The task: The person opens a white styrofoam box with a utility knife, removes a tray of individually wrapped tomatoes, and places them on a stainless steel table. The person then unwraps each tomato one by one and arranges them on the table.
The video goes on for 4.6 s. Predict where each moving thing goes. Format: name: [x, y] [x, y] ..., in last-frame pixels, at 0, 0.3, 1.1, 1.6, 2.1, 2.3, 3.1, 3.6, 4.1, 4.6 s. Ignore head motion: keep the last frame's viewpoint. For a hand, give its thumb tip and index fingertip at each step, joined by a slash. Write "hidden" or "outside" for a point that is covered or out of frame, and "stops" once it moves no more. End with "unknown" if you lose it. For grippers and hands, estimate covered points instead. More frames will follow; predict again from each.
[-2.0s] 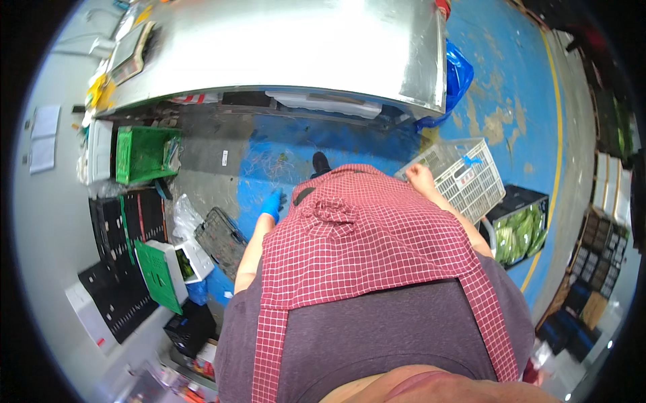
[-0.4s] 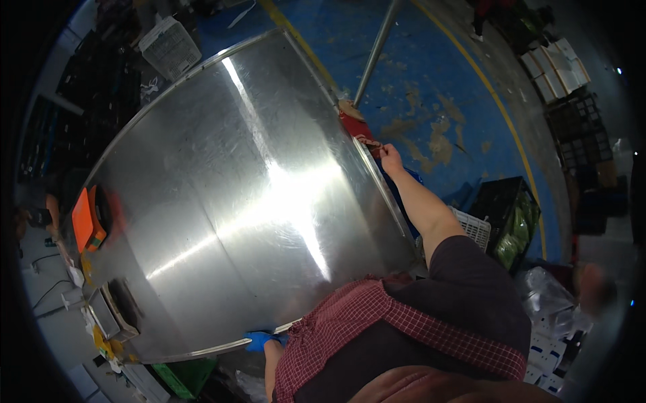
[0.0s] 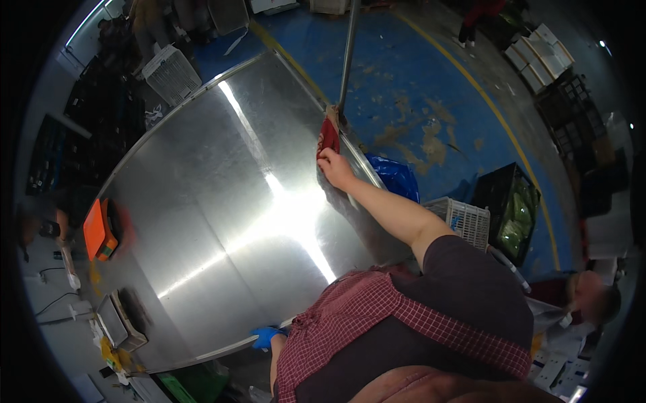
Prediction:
red and beige printed cloth: [328, 136] [306, 166] [281, 230] [314, 204] [311, 197] [307, 193] [339, 109] [361, 139] [348, 144] [348, 144]
left hand: [248, 330]/[253, 340] [254, 326]/[258, 340] [258, 318]/[263, 321] [256, 337]/[259, 340] [299, 196]/[273, 185] [295, 193]/[275, 183] [298, 72]/[284, 67] [320, 256]/[310, 247] [288, 314]/[266, 321] [288, 310]/[266, 313]
right hand: [320, 161]/[322, 158] [274, 222]/[275, 219] [304, 301]/[302, 299] [388, 225]/[386, 222] [362, 196]/[358, 194] [352, 185]/[349, 184] [369, 126]/[369, 123] [397, 166]/[398, 164] [424, 183]/[426, 174] [406, 191]/[409, 186]

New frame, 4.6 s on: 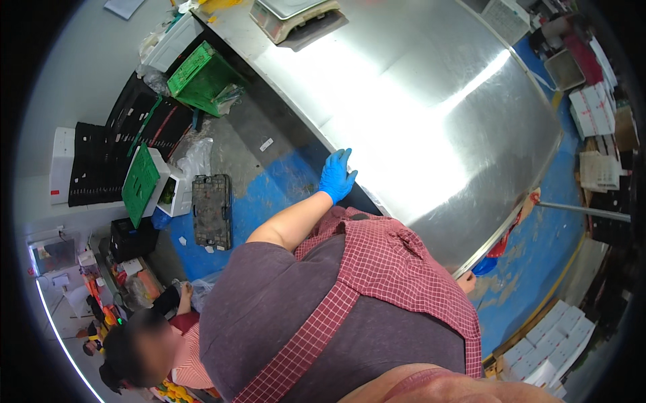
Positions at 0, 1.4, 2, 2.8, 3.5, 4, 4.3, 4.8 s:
left hand: [354, 172]/[347, 149] [331, 185]/[324, 178] [321, 138]/[312, 136] [305, 134]/[307, 138] stops
right hand: [469, 269]/[471, 271] [473, 271]/[473, 273] [459, 286]/[461, 297] unknown

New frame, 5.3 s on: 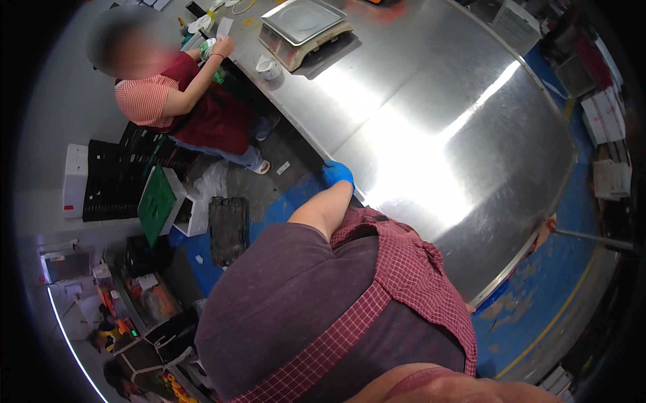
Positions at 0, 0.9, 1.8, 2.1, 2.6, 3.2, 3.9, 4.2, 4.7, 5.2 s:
left hand: [324, 160]/[328, 166] [326, 159]/[329, 165] [324, 159]/[327, 166] [326, 159]/[329, 167] [315, 156]/[320, 164] [311, 152]/[316, 162] [304, 149]/[312, 160] [304, 148]/[312, 159] [313, 138]/[317, 151] [314, 138]/[318, 151]
right hand: [476, 309]/[467, 316] [478, 306]/[471, 312] [474, 310]/[467, 315] [471, 313]/[464, 317] [464, 312]/[458, 316] [461, 307]/[456, 311] stops

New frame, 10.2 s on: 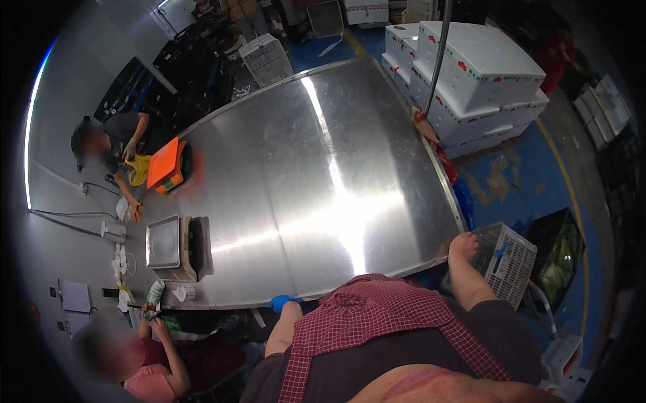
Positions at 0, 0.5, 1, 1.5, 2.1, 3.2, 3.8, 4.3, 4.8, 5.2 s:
knife with yellow wooden handle: hidden hidden hidden hidden hidden hidden [359, 224] [348, 217] [339, 217] [338, 233]
left hand: [273, 296]/[285, 299] [264, 302]/[275, 303] [264, 298]/[273, 301] [276, 288]/[274, 295] [284, 289]/[275, 286] [320, 316]/[316, 320] [355, 246]/[350, 241] [342, 228]/[334, 220] [333, 229]/[323, 226] [332, 240]/[324, 238]
right hand: [467, 233]/[470, 237] [467, 233]/[470, 237] [465, 231]/[467, 236] [463, 232]/[466, 237] [463, 232]/[466, 235] [391, 368]/[389, 372] [368, 370]/[368, 371] [366, 372]/[363, 373] [365, 368]/[361, 369] [364, 361]/[360, 363]

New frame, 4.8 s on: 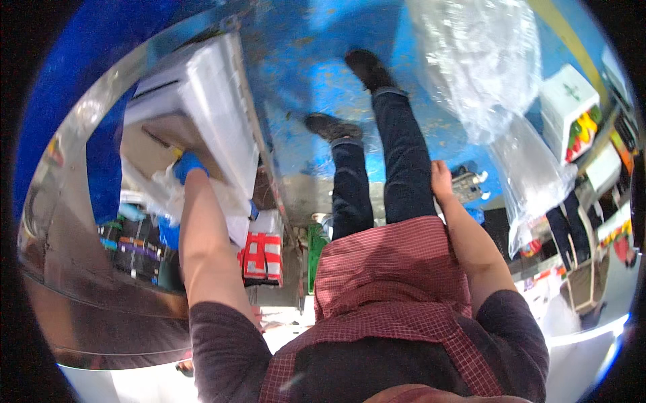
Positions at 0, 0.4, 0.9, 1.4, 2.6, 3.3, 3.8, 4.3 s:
knife with yellow wooden handle: [170, 147] [185, 165] [252, 180] outside [70, 325] [116, 267] [104, 296] [104, 296]
left hand: [189, 151]/[189, 161] [198, 168]/[198, 175] [260, 200]/[251, 189] [261, 334]/[249, 274] [80, 273]/[78, 239] [134, 246]/[145, 229] [139, 271]/[145, 260] [169, 241]/[146, 244]
right hand: [433, 162]/[432, 161] [419, 171]/[421, 167] [433, 179]/[429, 175] [386, 293]/[355, 229] [93, 311]/[77, 261] unknown

